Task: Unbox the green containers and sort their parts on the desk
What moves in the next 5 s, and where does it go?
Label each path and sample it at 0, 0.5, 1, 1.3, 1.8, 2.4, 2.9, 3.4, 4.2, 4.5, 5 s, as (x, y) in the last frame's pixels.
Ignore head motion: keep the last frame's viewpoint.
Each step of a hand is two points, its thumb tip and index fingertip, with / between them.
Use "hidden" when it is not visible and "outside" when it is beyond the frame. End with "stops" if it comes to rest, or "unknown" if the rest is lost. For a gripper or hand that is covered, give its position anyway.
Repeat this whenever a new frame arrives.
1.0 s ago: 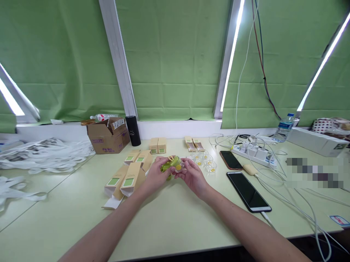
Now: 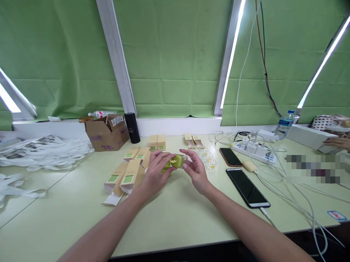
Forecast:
green container shell: (176, 162) (174, 165) (174, 164) (162, 155) (158, 154) (158, 153) (159, 154) (159, 154) (169, 160) (176, 162) (179, 162)
clear plastic cover: (180, 162) (179, 166) (178, 166) (177, 165) (178, 163) (195, 148) (202, 160) (200, 163) (202, 166) stops
white rounded insert: hidden hidden hidden (167, 156) (163, 154) (164, 154) (165, 155) (165, 155) (173, 160) (178, 160) (174, 164)
left hand: (173, 165)/(176, 157) (172, 162)/(173, 161) (170, 161)/(171, 164) (160, 152)/(159, 154) (157, 151)/(156, 154) (158, 151)/(156, 154) (160, 152)/(157, 154) (160, 151)/(158, 154) (171, 160)/(169, 162) (170, 160)/(169, 153) (177, 171)/(177, 157)
right hand: (183, 165)/(183, 154) (175, 172)/(176, 160) (175, 172)/(174, 160) (177, 173)/(177, 160) (180, 170)/(180, 158) (197, 150)/(199, 150) (207, 165)/(203, 167) (205, 166)/(202, 164) (172, 167)/(173, 155) (176, 167)/(179, 158) (177, 168)/(177, 159)

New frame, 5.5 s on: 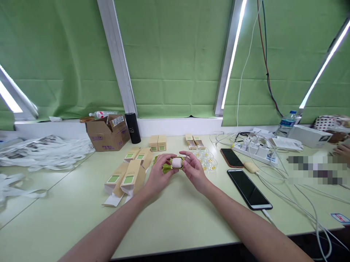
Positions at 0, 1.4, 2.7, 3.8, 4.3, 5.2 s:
green container shell: (177, 164) (176, 165) hidden (176, 164) (174, 162) (168, 157)
white rounded insert: (177, 162) (181, 164) (179, 164) (180, 162) (191, 154) (188, 157)
left hand: (177, 169)/(176, 158) (177, 170)/(178, 160) (176, 164)/(177, 160) (178, 169)/(177, 160) (175, 166)/(172, 157) (170, 160)/(166, 152)
right hand: (183, 161)/(181, 154) (183, 168)/(176, 160) (182, 167)/(175, 161) (182, 166)/(179, 160) (194, 152)/(188, 152) (185, 162)/(186, 152)

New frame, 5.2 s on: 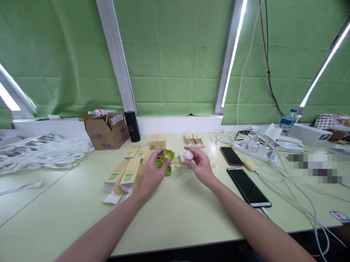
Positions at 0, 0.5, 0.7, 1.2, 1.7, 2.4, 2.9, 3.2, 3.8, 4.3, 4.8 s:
green container shell: (168, 156) (168, 155) (169, 155) (169, 155) (170, 156) (176, 160) (179, 162) stops
white rounded insert: (188, 155) (183, 163) (183, 164) (184, 164) (184, 166) (184, 166) hidden hidden hidden hidden hidden
left hand: (169, 159)/(165, 150) (168, 159)/(165, 150) (169, 159)/(165, 150) (169, 159)/(165, 150) (172, 161)/(168, 151) (176, 163)/(175, 165) (175, 163)/(177, 169) (176, 163)/(174, 156) (174, 163)/(176, 160) (173, 163)/(174, 164) (174, 164)/(174, 166)
right hand: (185, 160)/(185, 150) (190, 167)/(182, 163) (190, 168)/(182, 164) (190, 168)/(184, 165) (189, 164)/(184, 159) (178, 171)/(180, 155) (179, 170)/(180, 157) (179, 169)/(180, 157) (180, 169)/(180, 157) (179, 170)/(179, 157) (179, 171)/(177, 159)

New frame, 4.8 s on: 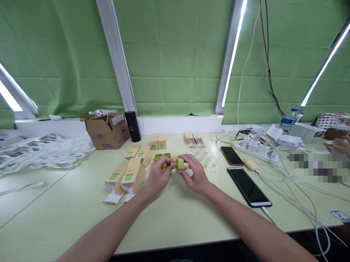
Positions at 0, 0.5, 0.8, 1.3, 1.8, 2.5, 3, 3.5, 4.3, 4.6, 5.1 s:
green container shell: (180, 164) (180, 162) (181, 160) (178, 161) (177, 164) (178, 165) (178, 164) (178, 163) (164, 151) stops
left hand: (174, 164)/(174, 166) (174, 163)/(175, 163) (176, 166)/(175, 156) (177, 166)/(177, 155) (177, 168)/(179, 160) (177, 168)/(180, 160) (176, 167)/(179, 158) (177, 166)/(178, 158) (163, 156)/(161, 147) (162, 154)/(160, 151) (163, 153)/(159, 154)
right hand: (179, 171)/(177, 158) (178, 169)/(177, 156) (181, 165)/(179, 152) (183, 167)/(182, 153) (185, 164)/(178, 163) (184, 163)/(180, 166) (184, 163)/(182, 167) (185, 163)/(182, 167) (182, 164)/(179, 167) (177, 165)/(175, 167) (175, 165)/(174, 166)

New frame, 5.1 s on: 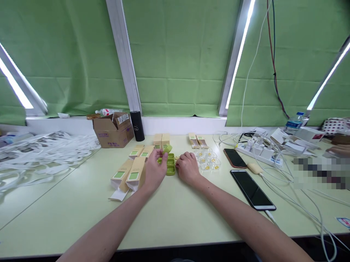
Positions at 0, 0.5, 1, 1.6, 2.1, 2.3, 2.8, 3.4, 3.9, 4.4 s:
green container shell: (166, 148) (167, 151) (168, 151) (165, 144) (160, 163) (160, 169) stops
left hand: (167, 153)/(164, 154) (167, 151)/(165, 156) (164, 151)/(163, 157) (165, 147)/(163, 153) (155, 166)/(155, 173) (152, 173)/(153, 180) (152, 176)/(154, 182) (153, 175)/(155, 181) (157, 169)/(156, 177) (152, 148)/(154, 148)
right hand: (178, 165)/(178, 166) (185, 171)/(183, 173) (181, 184)/(181, 187) (180, 184)/(179, 186) (179, 184)/(177, 185) (178, 184)/(174, 183) (177, 185)/(172, 180) (177, 185)/(171, 178) (177, 184)/(175, 185) (178, 184)/(175, 186)

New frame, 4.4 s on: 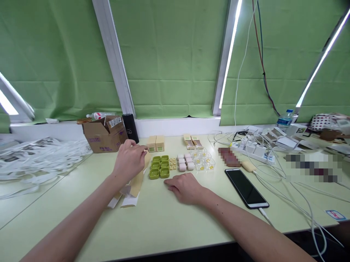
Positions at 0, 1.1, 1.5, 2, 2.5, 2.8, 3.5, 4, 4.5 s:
small tan carton with green label: (160, 146) (163, 146) (167, 140) (171, 165) (175, 167) (175, 166) (175, 168) (179, 173) (178, 174)
left hand: (144, 152)/(147, 151) (161, 147)/(162, 142) (166, 140)/(164, 134) (169, 154)/(165, 153) (167, 160)/(169, 155) (170, 167)/(177, 163) (175, 174)/(173, 166) (178, 182)/(175, 165) (176, 183)/(177, 167)
right hand: (172, 187)/(169, 189) (173, 187)/(171, 188) (174, 183)/(169, 179) (180, 172)/(184, 154) (178, 176)/(181, 155) (179, 176)/(182, 155) (179, 171)/(181, 157) (180, 178)/(177, 162) (183, 176)/(177, 167)

